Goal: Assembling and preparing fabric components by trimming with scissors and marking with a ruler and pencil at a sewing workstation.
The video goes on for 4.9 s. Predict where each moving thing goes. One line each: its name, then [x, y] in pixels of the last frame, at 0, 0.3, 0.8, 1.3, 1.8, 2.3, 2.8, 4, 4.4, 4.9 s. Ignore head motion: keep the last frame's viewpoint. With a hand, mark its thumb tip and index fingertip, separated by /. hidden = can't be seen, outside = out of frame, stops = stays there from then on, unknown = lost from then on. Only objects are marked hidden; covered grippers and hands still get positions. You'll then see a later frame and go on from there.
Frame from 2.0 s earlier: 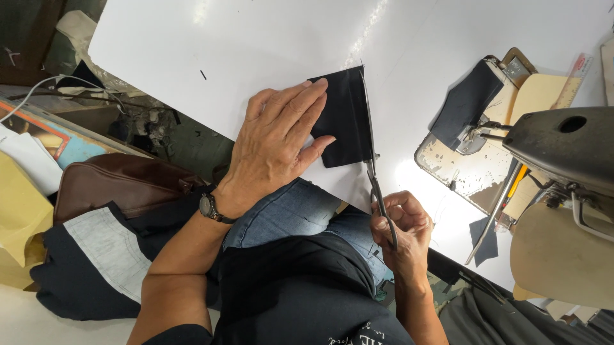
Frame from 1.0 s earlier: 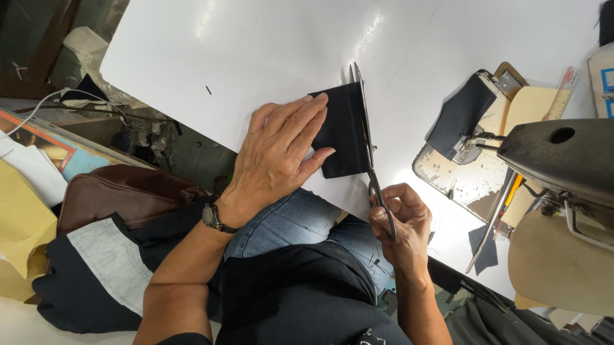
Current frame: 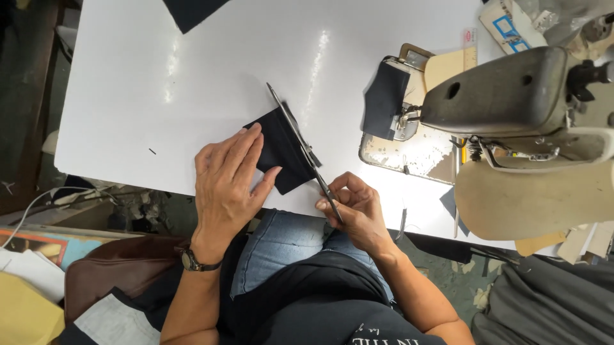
large metal tailor's scissors: [309, 158] [321, 169] [442, 203] [440, 194] [438, 184] stops
small black fabric flap: [282, 150] [282, 146] [279, 135] [275, 124] [276, 109] stops
black smartphone: hidden hidden hidden hidden [432, 311] [432, 311] [432, 311] [407, 306] [416, 308] [470, 301]
slim metal tweezers: [457, 196] [457, 196] hidden hidden hidden [488, 208] [490, 208] [490, 217] stops
left hand: [278, 160]/[262, 136] [280, 161]/[261, 138] [291, 124]/[280, 121] [312, 120]/[303, 120] [379, 181]/[382, 138] [430, 256]/[461, 226] [417, 258]/[435, 239] [388, 225]/[419, 205] [387, 227]/[416, 207] [379, 224]/[414, 204]
right hand: [317, 202]/[331, 198] [333, 207]/[340, 199] [430, 238]/[441, 237] [434, 206]/[443, 213] [471, 226]/[463, 231] [491, 226]/[488, 229] [488, 220]/[487, 223] [410, 293]/[421, 297] [418, 296]/[420, 295] [480, 308]/[479, 295]

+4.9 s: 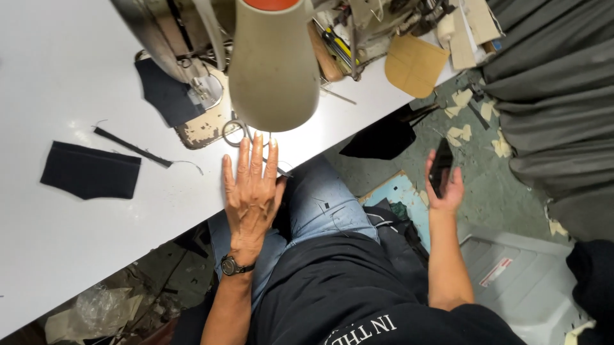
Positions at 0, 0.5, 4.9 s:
small black fabric flap: [91, 172] [91, 172] [143, 228]
black smartphone: [441, 168] [466, 144] hidden
left hand: [285, 179]/[276, 143] [284, 177]/[276, 140] [84, 96]/[76, 89]
right hand: [458, 166]/[447, 156] [485, 148]/[471, 125] [170, 237]/[158, 238]

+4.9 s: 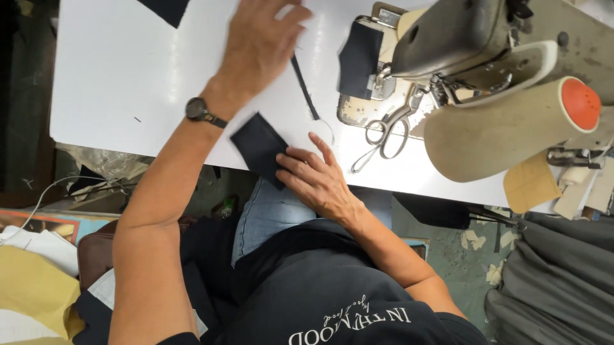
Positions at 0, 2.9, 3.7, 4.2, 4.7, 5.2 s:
small black fabric flap: [262, 149] hidden hidden [261, 91] [249, 82] [369, 143]
black fabric panel with grey interfacing: [104, 289] [104, 289] [104, 289] [157, 313] [150, 315] [114, 299]
right hand: [283, 174]/[277, 169] [247, 130]/[238, 108] [256, 117]/[257, 76] [283, 105]/[284, 95] [258, 99]/[270, 81] [375, 148]/[384, 128]

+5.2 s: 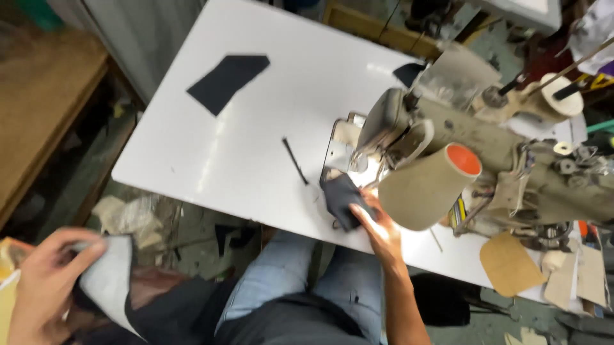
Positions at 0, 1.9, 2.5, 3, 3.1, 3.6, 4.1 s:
large metal tailor's scissors: [369, 190] [369, 190] [385, 192] [394, 203] [398, 210] [323, 251] [307, 229]
black fabric panel with grey interfacing: [110, 283] [258, 161] [264, 165] stops
left hand: [95, 237]/[87, 230] [224, 124]/[231, 127] [258, 175]/[264, 165] [257, 174]/[258, 161] [256, 174]/[256, 161] [251, 175]/[257, 162] [251, 175]/[258, 160]
right hand: [349, 203]/[359, 189] [323, 197]/[326, 182] [380, 216]/[381, 210] [394, 223]/[406, 214] [401, 242]/[406, 233] [360, 275]/[346, 285] [320, 260]/[320, 259]

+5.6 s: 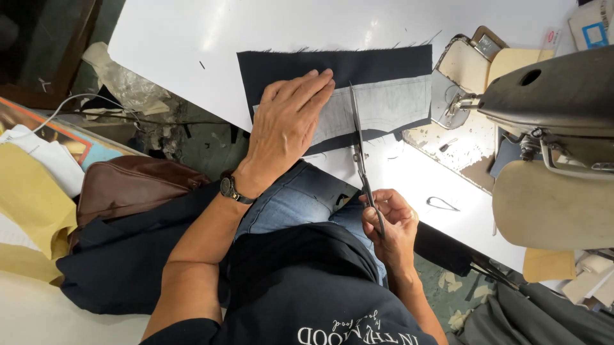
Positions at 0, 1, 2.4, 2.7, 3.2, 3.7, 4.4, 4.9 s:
large metal tailor's scissors: [360, 158] [360, 140] [406, 170] [408, 165] [407, 161] [404, 160] [408, 162] [386, 168]
black fabric panel with grey interfacing: [336, 101] [349, 87] [309, 99] [309, 99] [309, 99] [316, 59] [310, 70] [305, 75]
left hand: [318, 101]/[334, 85] [327, 102]/[340, 83] [351, 54]/[386, 33] outside [461, 25]/outside [303, 81]/[318, 56] [275, 68]/[263, 17] [276, 77]/[258, 22]
right hand: [363, 208]/[365, 199] [357, 184]/[362, 178] [389, 216]/[398, 204] [397, 210]/[401, 201] [397, 207]/[399, 200] [392, 203]/[399, 195] [403, 206]/[406, 203] [383, 211]/[389, 210]

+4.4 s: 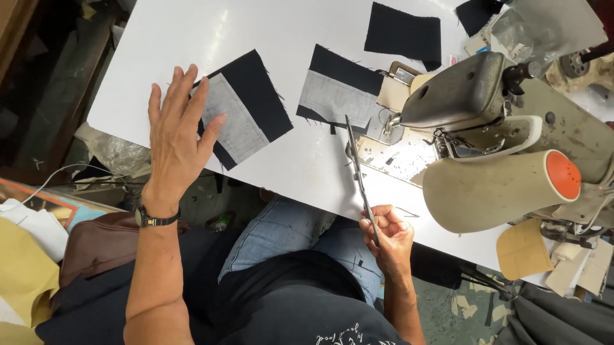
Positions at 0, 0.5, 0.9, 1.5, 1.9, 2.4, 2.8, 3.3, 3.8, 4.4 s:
large metal tailor's scissors: [359, 178] [339, 185] [333, 186] [323, 211] [313, 188] [311, 190] [311, 189] [308, 181] [308, 182] [323, 189]
black fabric panel with grey interfacing: [238, 110] [239, 115] [208, 131] [211, 125] [207, 120] [208, 122] [211, 121] [209, 117] [206, 117] [222, 108]
left hand: [224, 115]/[210, 79] [229, 122]/[208, 84] [182, 131]/[173, 104] [232, 134]/[214, 106] [207, 124]/[211, 105] [197, 126]/[203, 100] [196, 126]/[199, 99] [196, 125]/[200, 97] [196, 126]/[200, 97] [201, 122]/[206, 96]
right hand: [364, 219]/[367, 216] [345, 226]/[352, 224] [341, 227]/[344, 222] [359, 239]/[343, 242] [355, 212]/[336, 217] [335, 225]/[328, 221] [336, 225]/[327, 221] [328, 219]/[326, 213] [326, 222]/[326, 215] [342, 231]/[345, 223]

